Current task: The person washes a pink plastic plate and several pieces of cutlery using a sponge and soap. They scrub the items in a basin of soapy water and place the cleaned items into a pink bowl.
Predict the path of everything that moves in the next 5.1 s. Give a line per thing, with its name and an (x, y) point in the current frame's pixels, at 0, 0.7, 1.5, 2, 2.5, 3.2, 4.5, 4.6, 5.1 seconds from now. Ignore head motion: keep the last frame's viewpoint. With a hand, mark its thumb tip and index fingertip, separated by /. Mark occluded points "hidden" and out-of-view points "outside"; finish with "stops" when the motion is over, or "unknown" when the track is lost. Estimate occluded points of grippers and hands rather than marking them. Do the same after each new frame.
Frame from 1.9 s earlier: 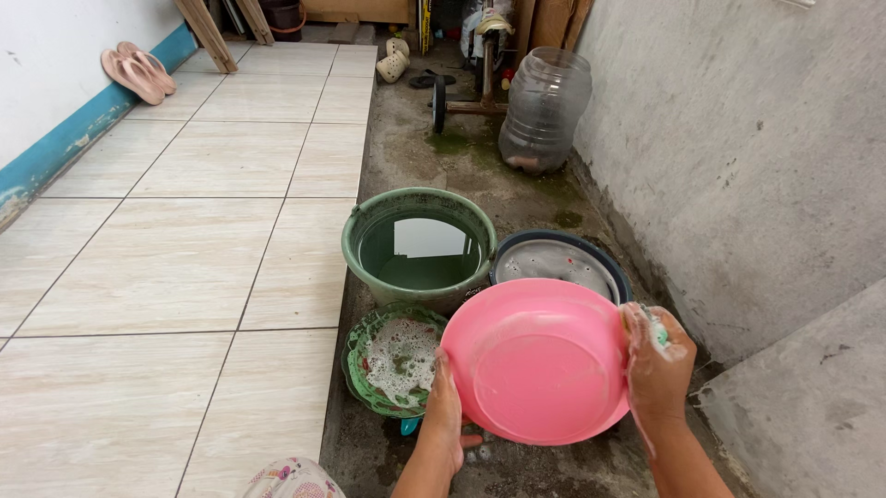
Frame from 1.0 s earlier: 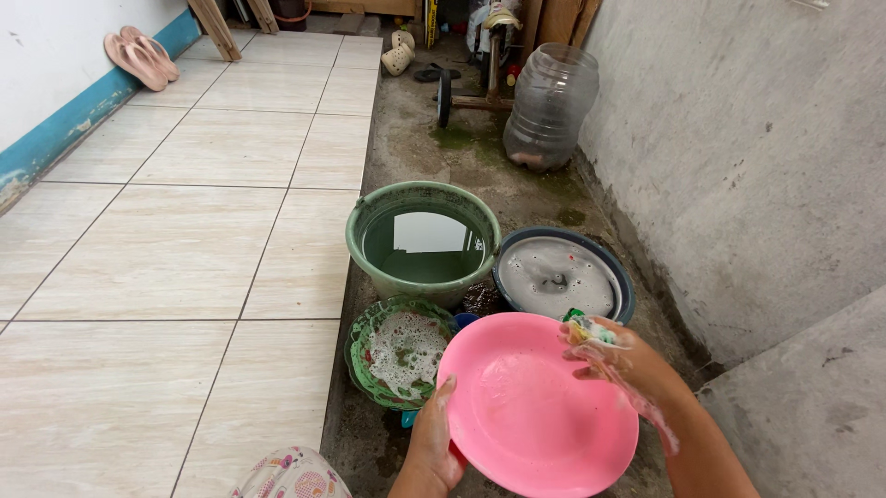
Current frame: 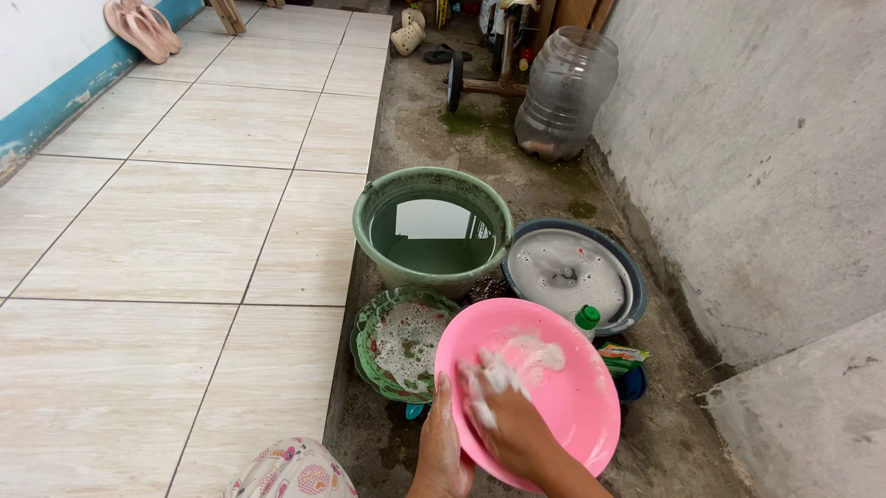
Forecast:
pink plastic plate: (527, 394) (531, 409) (509, 396) (508, 395) (528, 397) (537, 370) (513, 385) (512, 384) (517, 375)
yellow and green sponge: (490, 383) (519, 357) (503, 360) (503, 360) (503, 360) (503, 360) (503, 360) (503, 360) (481, 380)
dish soap bottle with green cap: (584, 324) (584, 324) (580, 320) (593, 324) (604, 304) (647, 277) (588, 349) stops
left hand: (439, 375)/(464, 372) (442, 377)/(443, 384) (427, 375)/(429, 384) (427, 367)/(432, 374) (461, 374)/(444, 370) (473, 374)/(451, 343) (446, 366)/(437, 355) (442, 363)/(434, 357) (442, 353)/(427, 349)
right hand: (475, 407)/(467, 371) (499, 385)/(491, 349) (563, 340)/(579, 316) (566, 338)/(581, 323) (587, 319)/(605, 280) (626, 306)/(612, 275) (575, 354)/(569, 345) (581, 355)/(587, 328) (471, 394)/(465, 360)

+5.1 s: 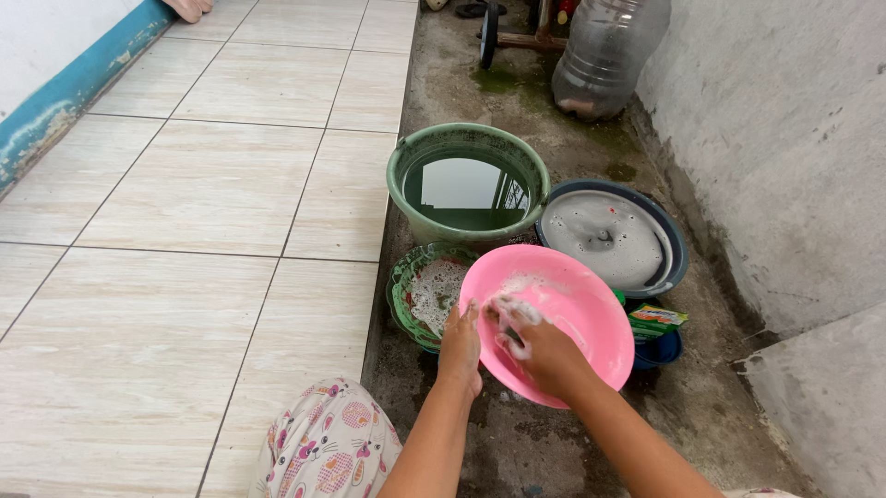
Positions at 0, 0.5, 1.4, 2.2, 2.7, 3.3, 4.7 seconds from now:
pink plastic plate: (545, 326) (552, 316) (569, 336) (567, 336) (546, 333) (597, 362) (545, 322)
yellow and green sponge: (511, 326) (601, 287) (592, 285) (579, 294) (598, 311) (549, 273) (553, 353)
left hand: (472, 303)/(456, 301) (472, 292)/(458, 294) (478, 293)/(472, 295) (480, 295)/(482, 293) (461, 302)/(464, 301) (497, 310)/(492, 310) (461, 303)/(461, 306)
right hand: (500, 342)/(494, 310) (579, 292)/(583, 278) (569, 286)/(574, 273) (554, 296)/(563, 281) (577, 318)/(580, 299) (528, 278)/(532, 263) (557, 363)/(529, 345)

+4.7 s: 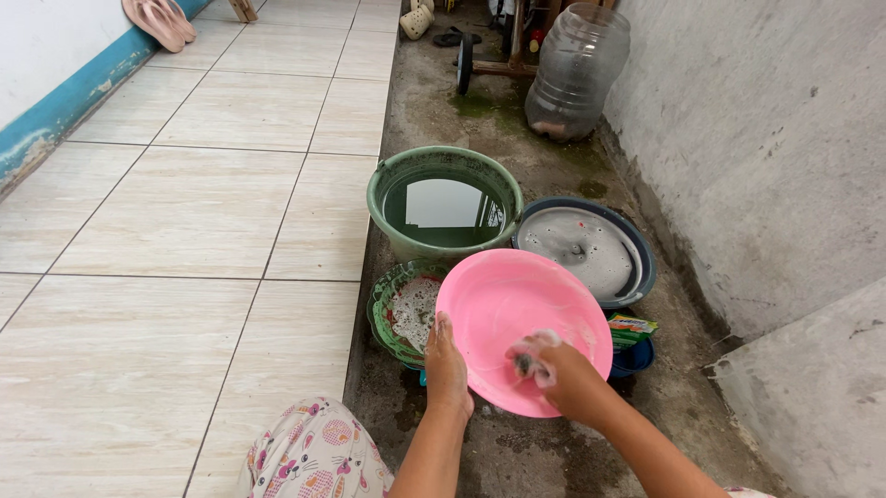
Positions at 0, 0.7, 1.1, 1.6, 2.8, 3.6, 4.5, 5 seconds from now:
pink plastic plate: (523, 332) (544, 342) (532, 343) (543, 346) (524, 338) (510, 316) (519, 350) (522, 360)
yellow and green sponge: (530, 360) (565, 277) (495, 366) (545, 306) (572, 329) (492, 371) (555, 343) (510, 375)
left hand: (442, 316)/(443, 319) (459, 319)/(462, 320) (447, 323)/(454, 320) (455, 316)/(460, 317) (448, 303)/(446, 308) (428, 305)/(436, 305) (437, 322)/(439, 322) (437, 333)/(442, 330)
right hand: (536, 371)/(509, 354) (552, 244)/(551, 266) (493, 390)/(475, 352) (534, 327)/(521, 285) (588, 348)/(549, 329) (501, 389)/(486, 358) (558, 362)/(539, 347) (530, 398)/(495, 377)

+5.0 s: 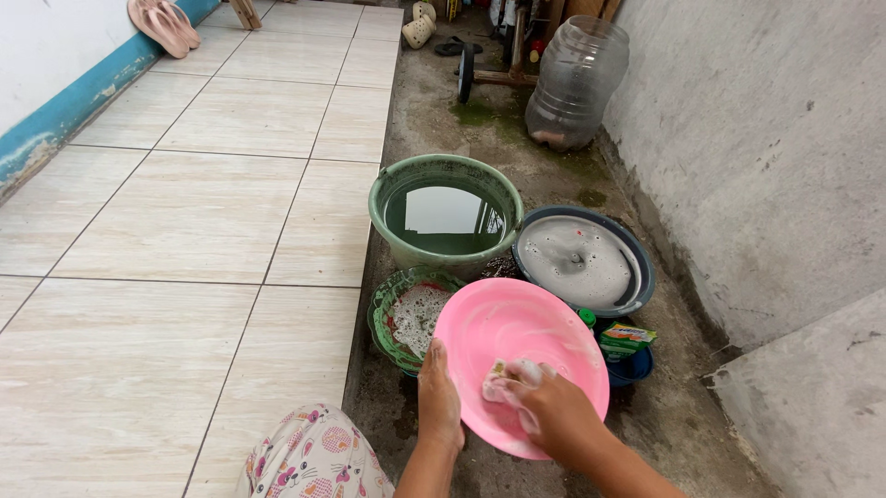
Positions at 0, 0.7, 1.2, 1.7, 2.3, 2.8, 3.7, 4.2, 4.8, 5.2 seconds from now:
pink plastic plate: (521, 368) (534, 377) (545, 384) (525, 364) (539, 380) (538, 381) (556, 397) (575, 401) (562, 396) (547, 395)
yellow and green sponge: (508, 383) (471, 355) (545, 299) (523, 407) (492, 373) (539, 328) (487, 328) (528, 297) (561, 292) (504, 312)
left hand: (436, 341)/(440, 338) (440, 344)/(458, 338) (476, 356)/(462, 340) (432, 344)/(435, 345) (449, 350)/(458, 349) (448, 349)/(457, 345) (489, 401)/(463, 349) (515, 406)/(512, 353) (501, 401)/(493, 348) (487, 364)/(485, 331)
right hand: (528, 406)/(493, 385) (483, 384)/(460, 348) (534, 311)/(533, 283) (536, 425)/(509, 404) (512, 398)/(475, 364) (546, 355)/(519, 318) (480, 341)/(478, 320) (510, 293)/(523, 292) (546, 289)/(553, 288) (485, 316)/(496, 310)

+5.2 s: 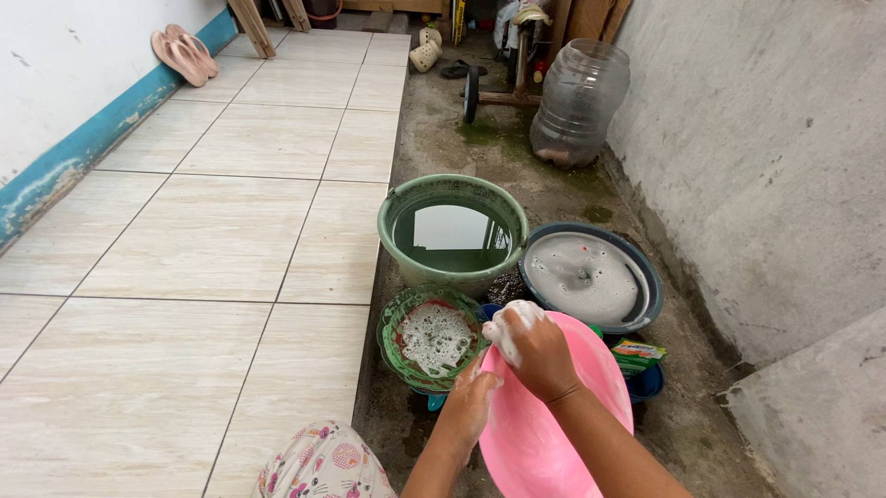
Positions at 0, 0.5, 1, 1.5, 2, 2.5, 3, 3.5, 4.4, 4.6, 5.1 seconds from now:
pink plastic plate: (555, 409) (526, 369) (524, 359) (502, 344) (519, 361) (542, 380) (518, 363) (512, 363) (573, 410) stops
yellow and green sponge: (511, 326) (476, 370) (539, 322) (536, 376) (482, 382) (503, 346) (564, 340) (505, 404) (529, 308) (567, 304) (572, 305)
left hand: (494, 378)/(492, 345) (445, 349)/(451, 344) (444, 338)/(447, 333) (421, 332)/(421, 328) (444, 338)/(452, 337) (467, 348)/(468, 342) (441, 337)/(442, 336) (429, 339)/(427, 337) (507, 403)/(500, 350) (517, 410)/(516, 354) (517, 408)/(509, 351)
right hand: (492, 330)/(502, 324) (464, 376)/(466, 338) (520, 323)/(529, 294) (514, 393)/(513, 343) (475, 390)/(465, 350) (490, 354)/(500, 318) (543, 350)/(542, 316) (490, 421)/(485, 406) (513, 301)/(521, 300) (550, 294)/(557, 289) (555, 292)/(559, 294)

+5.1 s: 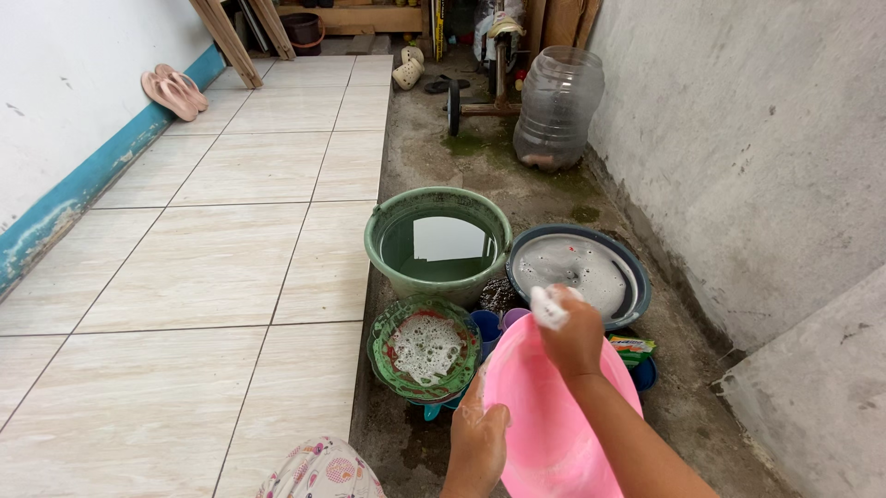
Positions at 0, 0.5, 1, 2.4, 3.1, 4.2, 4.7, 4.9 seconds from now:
pink plastic plate: (561, 412) (560, 394) (490, 371) (509, 383) (500, 382) (492, 379) (507, 384) (510, 384)
yellow and green sponge: (552, 306) (525, 309) (493, 415) (523, 343) (455, 411) (524, 341) (500, 365) (530, 325)
left hand: (505, 411)/(496, 356) (491, 375)/(496, 377) (410, 355)/(411, 355) (424, 365)/(431, 362) (407, 382)/(424, 377) (407, 373)/(418, 366) (416, 373)/(425, 366) (421, 374)/(430, 367)
right hand: (535, 294)/(540, 296) (505, 309)/(516, 295) (492, 440)/(470, 415) (507, 340)/(494, 335) (455, 430)/(439, 400) (522, 360)/(517, 328) (500, 387)/(503, 344) (525, 341)/(521, 312)

